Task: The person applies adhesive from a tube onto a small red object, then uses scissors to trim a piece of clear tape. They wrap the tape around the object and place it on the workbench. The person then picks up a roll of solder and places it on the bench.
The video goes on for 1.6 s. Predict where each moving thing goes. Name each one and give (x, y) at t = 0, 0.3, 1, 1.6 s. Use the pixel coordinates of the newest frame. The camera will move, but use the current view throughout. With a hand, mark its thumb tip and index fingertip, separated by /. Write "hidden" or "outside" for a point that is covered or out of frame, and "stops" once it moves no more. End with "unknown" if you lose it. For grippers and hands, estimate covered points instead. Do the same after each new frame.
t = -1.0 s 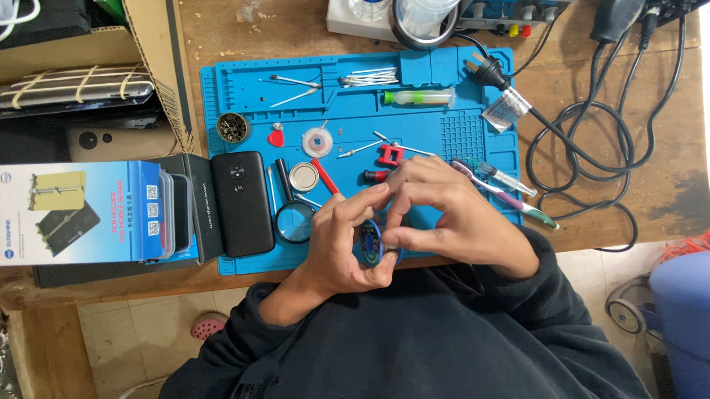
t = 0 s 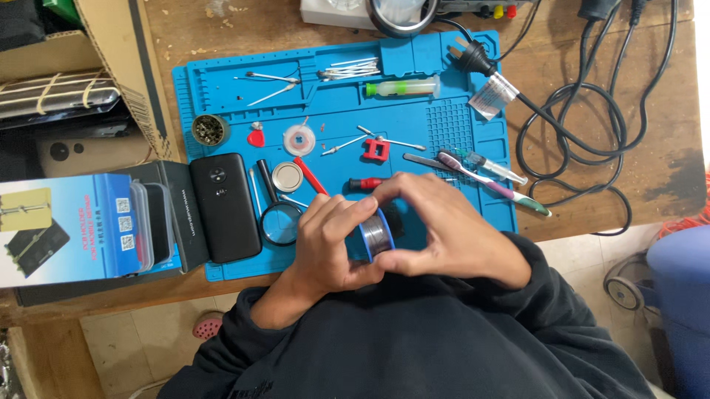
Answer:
blue spool of solder wire: (375, 235) (378, 226) (384, 223) (454, 120)
left hand: (392, 260)/(369, 204) (394, 251)/(368, 207) (397, 246)/(367, 203) (387, 240)/(382, 229)
right hand: (377, 264)/(373, 207) (374, 252)/(367, 206) (383, 242)/(380, 201) (443, 134)/(457, 96)

